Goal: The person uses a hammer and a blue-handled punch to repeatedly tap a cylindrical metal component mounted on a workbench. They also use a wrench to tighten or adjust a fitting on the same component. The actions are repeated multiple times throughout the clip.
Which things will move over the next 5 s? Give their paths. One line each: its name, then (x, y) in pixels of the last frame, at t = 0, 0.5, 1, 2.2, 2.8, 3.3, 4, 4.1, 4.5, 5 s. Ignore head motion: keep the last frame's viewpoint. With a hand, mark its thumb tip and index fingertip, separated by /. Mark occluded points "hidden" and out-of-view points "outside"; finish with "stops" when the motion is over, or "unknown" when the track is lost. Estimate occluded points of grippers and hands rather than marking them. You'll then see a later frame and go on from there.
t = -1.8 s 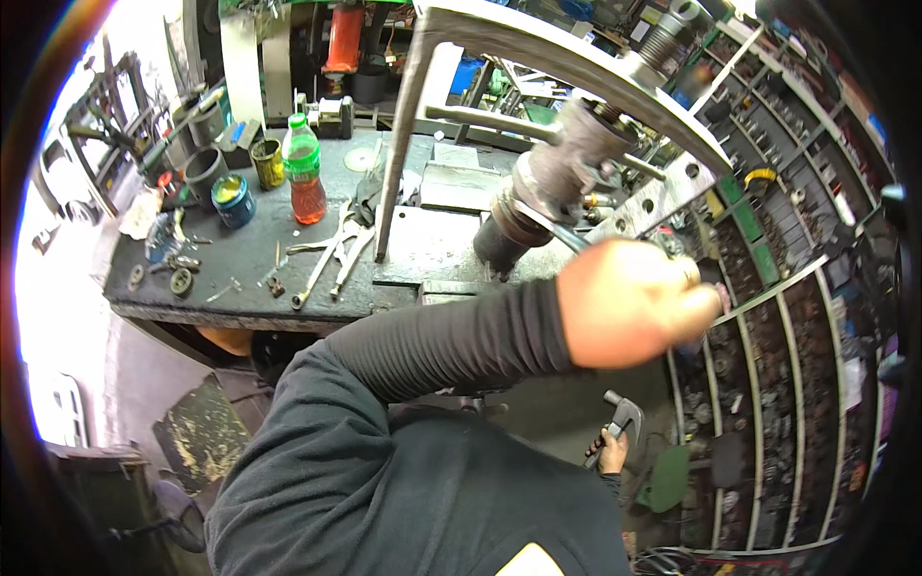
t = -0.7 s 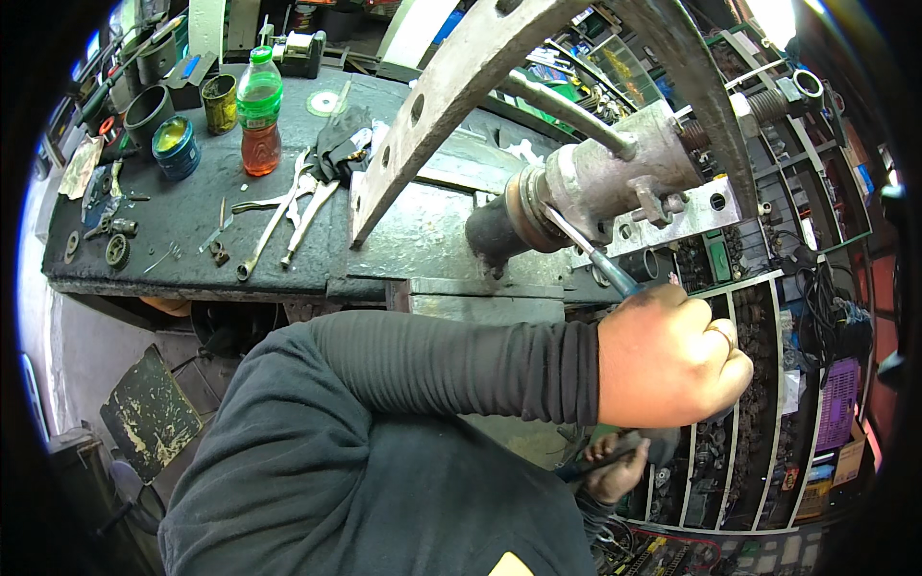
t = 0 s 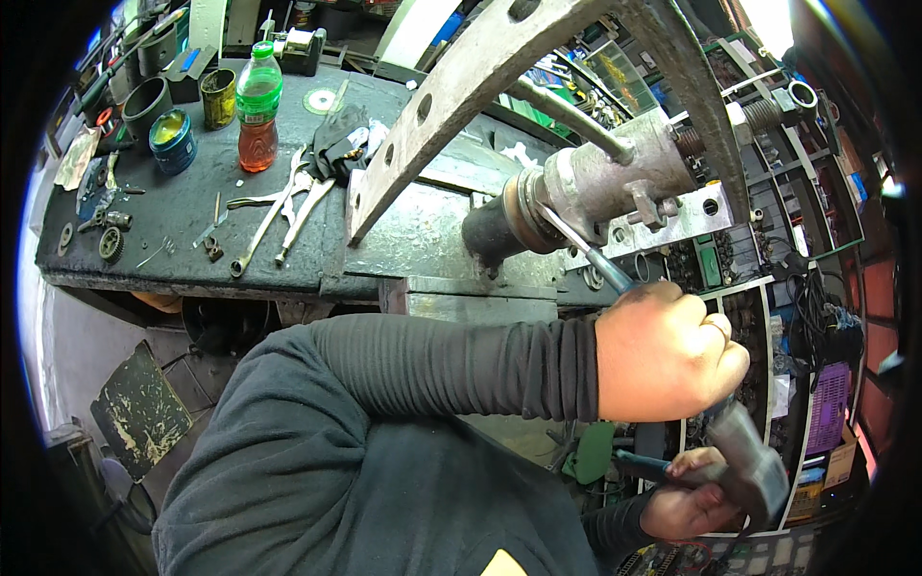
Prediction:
blue-handled screwdriver (punch): (611, 274) (615, 284) (614, 272) (621, 256) (617, 257) (603, 247) (596, 244) (597, 242) (591, 238) (586, 235)
claw hammer with blue grip: (706, 475) (717, 497) (722, 493) (779, 488) (774, 516) (760, 513) (740, 572) (741, 511) (743, 538) (736, 514)
left hand: (690, 374)/(693, 361) (698, 404)/(706, 383) (705, 385)/(714, 365) (737, 346)/(737, 327) (728, 355)/(728, 338) (724, 341)/(718, 326) (691, 362)/(710, 333) (697, 353)/(713, 328) (680, 358)/(710, 327) (675, 357)/(695, 332)
right hand: (720, 497)/(745, 453) (739, 525)/(732, 474) (742, 517)/(730, 470) (801, 505)/(811, 447) (781, 531)/(812, 473) (767, 544)/(788, 488) (753, 565)/(765, 521) (727, 528)/(748, 495) (741, 549)/(787, 500) (714, 538)/(758, 494)

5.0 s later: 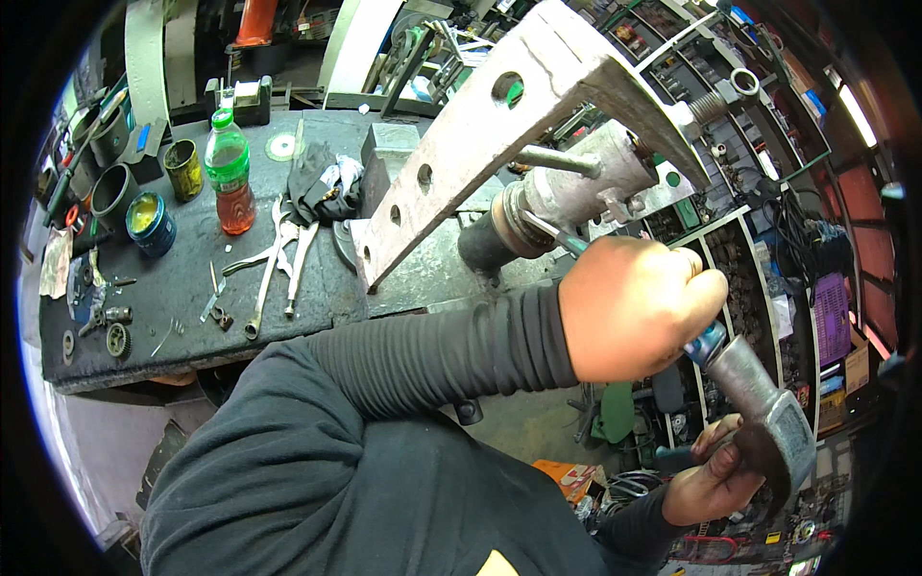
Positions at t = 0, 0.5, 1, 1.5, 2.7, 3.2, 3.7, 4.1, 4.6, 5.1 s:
blue-handled screwdriver (punch): (573, 243) (581, 246) (573, 242) (571, 240) (566, 238) (571, 237) (556, 227) (563, 232) (552, 224) (559, 226)
claw hammer with blue grip: (749, 439) (757, 503) (751, 458) (746, 448) (745, 451) (771, 519) (758, 448) (782, 498) (773, 427) (790, 479)
left hand: (667, 325)/(678, 306) (666, 334)/(684, 309) (656, 333)/(674, 308) (673, 329)/(676, 307) (651, 331)/(666, 306) (657, 333)/(672, 305) (662, 323)/(664, 290) stops
right hand: (735, 463)/(766, 419) (757, 513)/(775, 467) (740, 477)/(765, 443) (727, 475)/(759, 437) (715, 463)/(744, 430) (750, 484)/(778, 446) (738, 463)/(763, 437) (768, 508)/(783, 445) (750, 447)/(785, 406) (755, 443)/(785, 418)

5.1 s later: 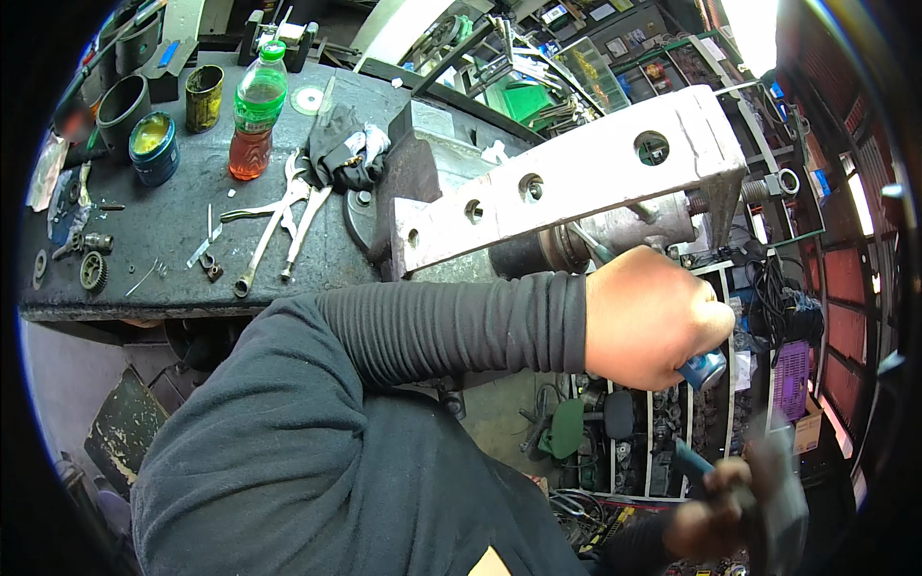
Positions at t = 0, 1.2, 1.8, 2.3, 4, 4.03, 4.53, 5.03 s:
blue-handled screwdriver (punch): (602, 255) (604, 252) (600, 251) (598, 247) (608, 400) (604, 410) (655, 417) (629, 335)
claw hammer with blue grip: (749, 501) (759, 502) (750, 509) (764, 508) (612, 440) (612, 439) (605, 390) (608, 361)
left hand: (666, 357)/(680, 333) (674, 354)/(682, 331) (673, 356)/(677, 330) (669, 352)/(671, 325) (625, 512)/(588, 501) (618, 513)/(587, 499) (683, 526)/(665, 489) (754, 398)/(674, 357)
right hand: (723, 467)/(747, 451) (745, 484)/(772, 448) (730, 479)/(763, 463) (737, 476)/(790, 463) (648, 432)/(639, 417) (645, 429)/(636, 415) (611, 383)/(603, 373) (612, 359)/(600, 352)

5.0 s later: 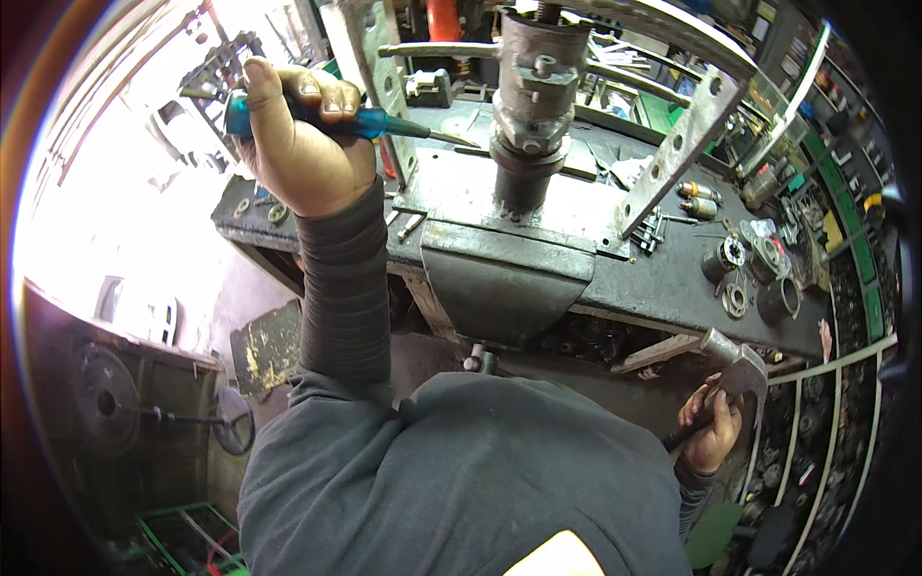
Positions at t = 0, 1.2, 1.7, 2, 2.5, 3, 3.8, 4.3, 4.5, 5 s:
blue-handled screwdriver (punch): (367, 122) (741, 182) (610, 202) (584, 196) (585, 188) (655, 207) (616, 88) (616, 79) (633, 95) (640, 78)
claw hammer with blue grip: (719, 395) (738, 278) (712, 317) (711, 344) (723, 343) (756, 309) (880, 221) hidden (865, 237) hidden
left hand: (240, 74)/(293, 95) (781, 379)/(754, 269) (679, 334)/(667, 318) (643, 323)/(634, 310) (648, 314)/(637, 300) (686, 222)/(673, 193) (669, 144)/(652, 121) (664, 131)/(653, 112) (688, 129)/(674, 113) (686, 125)/(685, 107)
right hand: (724, 391)/(712, 379) (748, 282)/(725, 281) (722, 320)/(699, 316) (718, 352)/(698, 345) (725, 351)/(699, 350) (770, 320)/(748, 301) (865, 291)/(879, 235) unknown

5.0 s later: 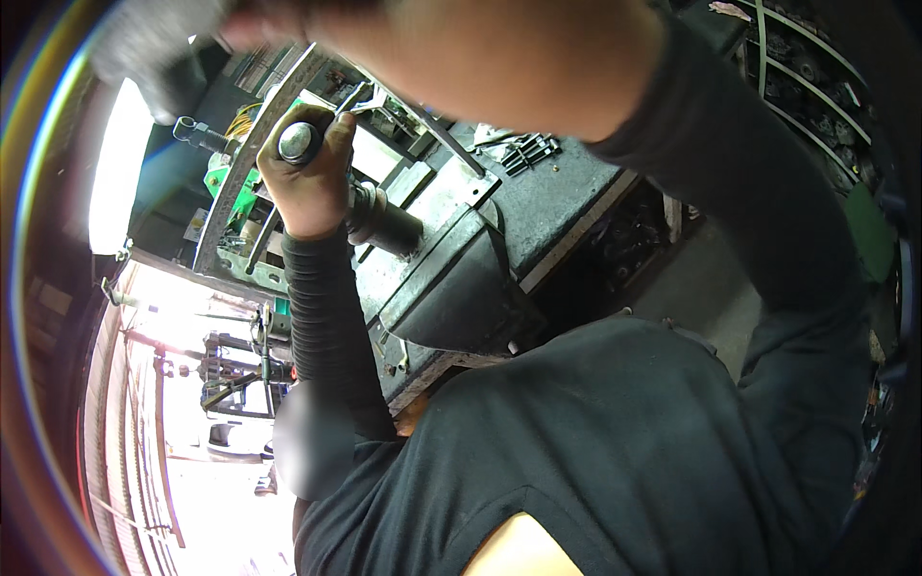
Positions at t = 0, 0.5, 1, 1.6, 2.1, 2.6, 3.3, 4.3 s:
blue-handled screwdriver (punch): (300, 143) (307, 147) (315, 150) (309, 160) (303, 165) hidden hidden (340, 357)
claw hammer with blue grip: (180, 32) (268, 51) (310, 45) (342, 26) (329, 26) (355, 78) (406, 57) (618, 188)
left hand: (346, 114)/(333, 110) (349, 119)/(339, 118) (360, 128)/(348, 124) (346, 137)/(338, 126) (332, 137)/(321, 123) (275, 153)/(295, 151) (350, 138)/(340, 129) (264, 434)/(296, 441)
right hand: (340, 81)/(269, 50) (366, 63)/(343, 26) (390, 101)/(380, 68) (399, 103)/(402, 58) (406, 69)/(388, 44) (420, 102)/(396, 83) (464, 76)/(444, 56) (616, 202)/(609, 190)

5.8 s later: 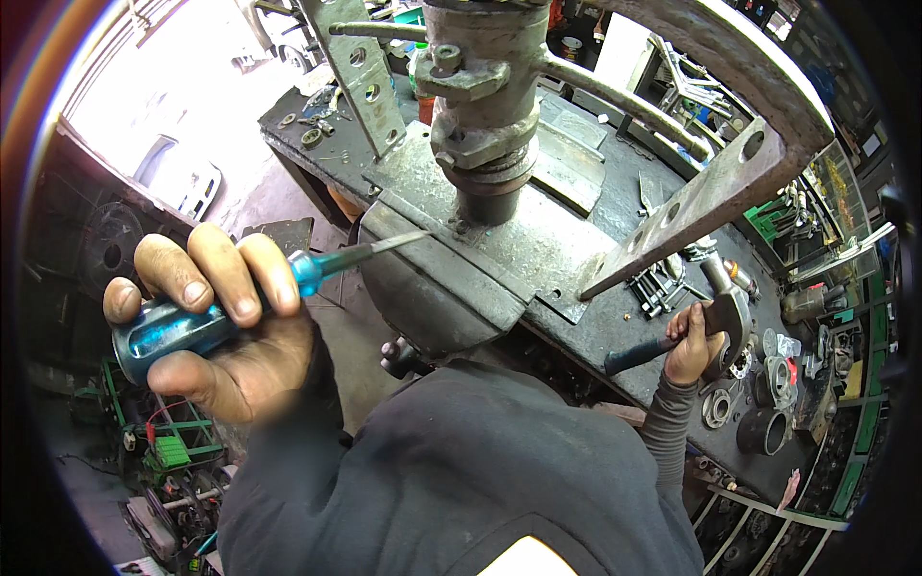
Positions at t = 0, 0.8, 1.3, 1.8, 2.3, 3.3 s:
blue-handled screwdriver (punch): (295, 274) (339, 83) (312, 196) (625, 244) (206, 237) (216, 125)
claw hammer with blue grip: (702, 328) (695, 339) (683, 366) (666, 364) (666, 407) (529, 519)
left hand: (157, 401)/(129, 288) (345, 86)/(350, 19) (317, 202)/(319, 118) (608, 262)/(628, 121) (50, 277)/(64, 224) (152, 164)/(173, 92)
right hand: (696, 304)/(695, 305) (692, 321)/(693, 317) (683, 345)/(685, 341) (655, 350)/(646, 357) (668, 387)/(658, 389) (563, 530)/(554, 523)

